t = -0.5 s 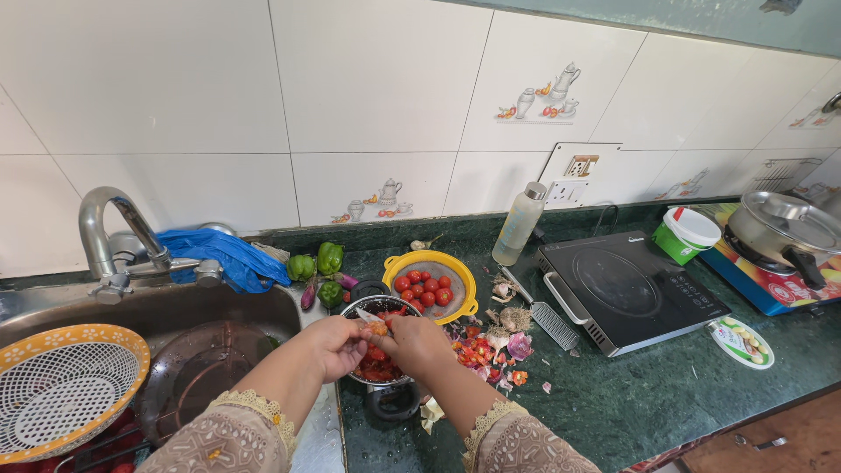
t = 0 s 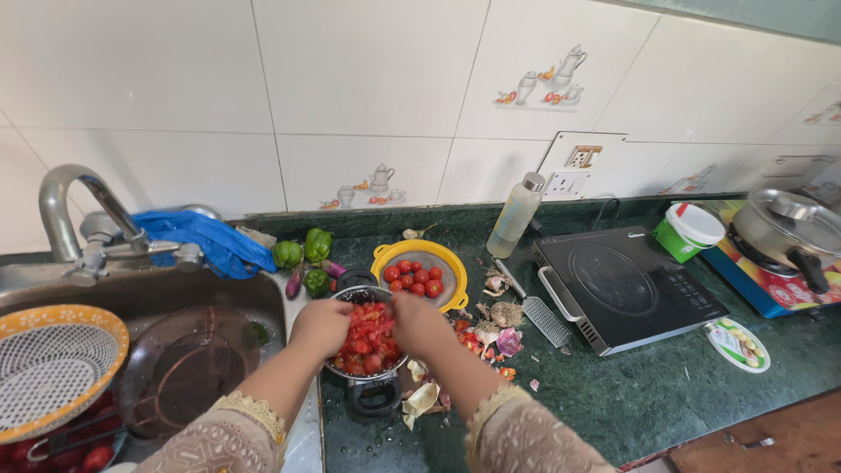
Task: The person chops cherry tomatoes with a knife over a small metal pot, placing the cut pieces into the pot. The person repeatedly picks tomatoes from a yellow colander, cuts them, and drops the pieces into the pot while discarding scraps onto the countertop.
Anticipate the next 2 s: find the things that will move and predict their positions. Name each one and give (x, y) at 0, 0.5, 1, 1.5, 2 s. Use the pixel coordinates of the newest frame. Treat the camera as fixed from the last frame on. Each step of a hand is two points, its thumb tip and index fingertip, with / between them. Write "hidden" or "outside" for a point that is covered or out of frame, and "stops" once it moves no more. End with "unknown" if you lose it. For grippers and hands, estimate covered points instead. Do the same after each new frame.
small kitchen knife: (393, 295) (419, 283) (406, 274) (402, 301) (397, 295)
red cherry tomato: hidden hidden (397, 291) (361, 289) (376, 276)
left hand: (346, 317)/(355, 309) (367, 294)/(367, 288) (380, 277)/(381, 306) (359, 264)/(379, 281) (370, 261)/(386, 276)
right hand: (394, 327)/(394, 321) (434, 296)/(429, 282) (390, 308)/(403, 297) (412, 310)/(417, 318) (381, 301)/(424, 321)

